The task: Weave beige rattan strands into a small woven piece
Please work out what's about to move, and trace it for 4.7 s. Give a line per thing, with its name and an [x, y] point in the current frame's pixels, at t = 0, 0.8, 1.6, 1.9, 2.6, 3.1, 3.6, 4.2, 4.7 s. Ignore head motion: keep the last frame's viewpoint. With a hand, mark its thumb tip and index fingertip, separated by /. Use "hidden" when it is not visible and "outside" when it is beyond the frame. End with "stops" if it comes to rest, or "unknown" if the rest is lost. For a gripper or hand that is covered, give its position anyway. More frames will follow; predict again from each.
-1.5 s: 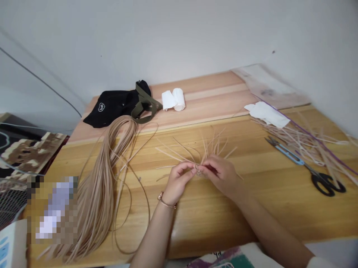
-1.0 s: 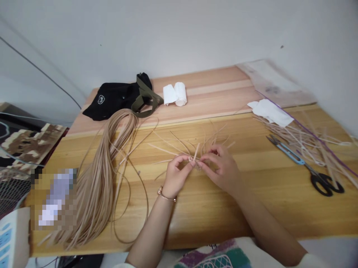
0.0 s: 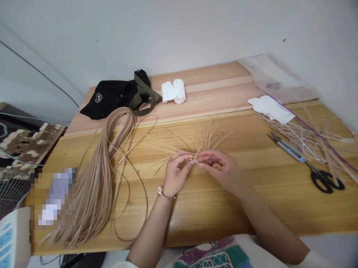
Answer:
small beige woven rattan piece: [196, 161] [198, 164] [199, 163] [199, 164] [201, 165] [198, 162] [205, 166] [209, 171] [213, 175]
left hand: [194, 161]/[195, 158] [198, 165]/[203, 161] [197, 166]/[200, 163] [199, 168]/[201, 164] [200, 169]/[202, 167] [198, 165]/[198, 163] [200, 167]/[201, 165] [206, 172]/[206, 171] [210, 177]/[209, 177]
right hand: [200, 165]/[198, 158] [202, 166]/[196, 164] [200, 166]/[201, 166] [201, 166]/[199, 166] [198, 170]/[205, 170] [198, 163]/[193, 162] [203, 157]/[196, 151] [208, 155]/[201, 143] [209, 163]/[202, 163]

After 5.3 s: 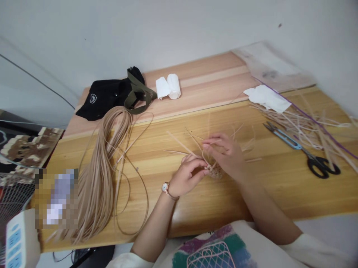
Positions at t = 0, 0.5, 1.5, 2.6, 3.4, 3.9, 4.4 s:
small beige woven rattan piece: [213, 169] [206, 164] [205, 168] [206, 174] [222, 239] [230, 253] [224, 252]
left hand: [208, 171]/[208, 170] [199, 160]/[198, 162] [199, 156]/[199, 160] [198, 157]/[197, 159] [229, 247]/[210, 212] [230, 252]/[216, 223] [221, 220]/[214, 218]
right hand: [206, 145]/[204, 142] [202, 151]/[203, 154] [197, 163]/[199, 159] [197, 169]/[201, 170] [211, 215]/[216, 218] [223, 238]/[222, 230] [222, 248]/[220, 241]

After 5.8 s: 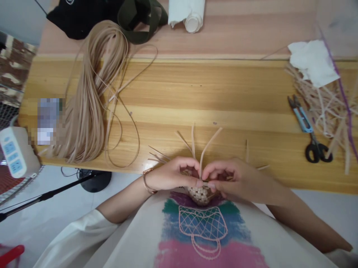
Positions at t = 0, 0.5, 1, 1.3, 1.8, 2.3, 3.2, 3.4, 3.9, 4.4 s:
left hand: [204, 186]/[202, 180] [204, 172]/[201, 178] [199, 170]/[197, 176] [201, 186]/[202, 179] [203, 176]/[197, 179] [197, 195]/[200, 181] [198, 191]/[196, 179] stops
right hand: [208, 187]/[204, 184] [210, 189]/[199, 185] [208, 191]/[197, 186] [209, 190]/[197, 191] [210, 194]/[197, 195] [209, 189]/[195, 192] [210, 187]/[195, 187] [209, 188]/[195, 189] [208, 188]/[192, 182] [207, 187]/[194, 187]

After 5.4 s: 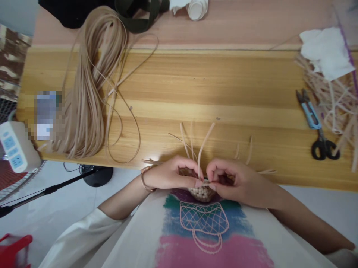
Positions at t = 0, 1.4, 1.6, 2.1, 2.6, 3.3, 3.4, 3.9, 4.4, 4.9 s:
small beige woven rattan piece: [201, 190] [198, 180] [199, 180] [205, 171] [218, 133] [215, 115] [214, 112] [204, 114] [196, 113] [201, 112]
left hand: [202, 187]/[202, 185] [199, 162]/[196, 165] [198, 157]/[195, 162] [204, 166]/[202, 161] [218, 119]/[211, 119] [211, 109]/[210, 110] [211, 110]/[209, 109] [202, 95]/[205, 106] [196, 95]/[206, 97] [201, 101]/[210, 102]
right hand: [211, 186]/[213, 184] [197, 179]/[199, 179] [199, 179]/[201, 181] [203, 156]/[203, 153] [222, 96]/[225, 102] [221, 87]/[219, 85] [222, 87]/[221, 86] [212, 104]/[207, 104] [200, 109]/[197, 109] [194, 111]/[197, 113]

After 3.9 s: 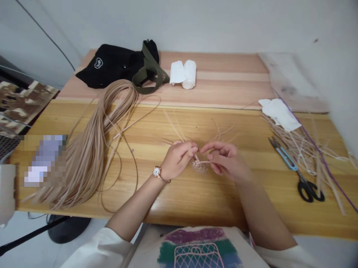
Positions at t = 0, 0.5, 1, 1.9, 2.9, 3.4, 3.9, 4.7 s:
small beige woven rattan piece: [200, 162] [193, 162] [197, 160] [201, 151] [207, 161] [204, 153] [202, 152] [205, 156]
left hand: [197, 147]/[199, 154] [192, 148]/[200, 147] [196, 154]/[203, 151] [185, 146]/[187, 138] [201, 158]/[201, 155] [202, 158]/[202, 154] [202, 156]/[202, 151] [201, 156]/[202, 155]
right hand: [205, 155]/[201, 153] [196, 159]/[193, 157] [191, 160]/[193, 160] [202, 149]/[199, 148] [209, 147]/[206, 147] [210, 150]/[206, 149] [203, 153]/[201, 153] [205, 154]/[209, 160]

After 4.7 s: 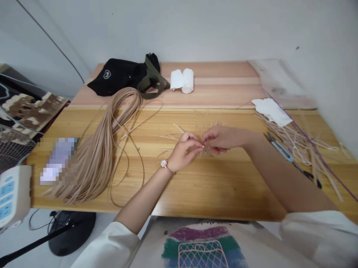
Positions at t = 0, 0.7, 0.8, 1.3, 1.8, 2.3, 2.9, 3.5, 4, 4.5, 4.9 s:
small beige woven rattan piece: [205, 149] [205, 151] [205, 151] [205, 150] [207, 156] [209, 159] [210, 161] [202, 150] stops
left hand: [202, 149]/[203, 149] [204, 152]/[204, 151] [205, 152]/[204, 151] [200, 147]/[201, 146] [199, 150]/[199, 149] [204, 156]/[203, 155] [208, 160]/[205, 157] [203, 149]/[200, 147] [203, 148]/[199, 148] stops
right hand: [206, 147]/[209, 152] [199, 151]/[204, 149] [199, 150]/[202, 149] [201, 145]/[202, 143] [204, 146]/[202, 147] [204, 147]/[201, 147] [207, 147]/[201, 148] [204, 152]/[200, 145] [200, 151]/[201, 149] [201, 149]/[201, 152] [202, 150]/[201, 153]

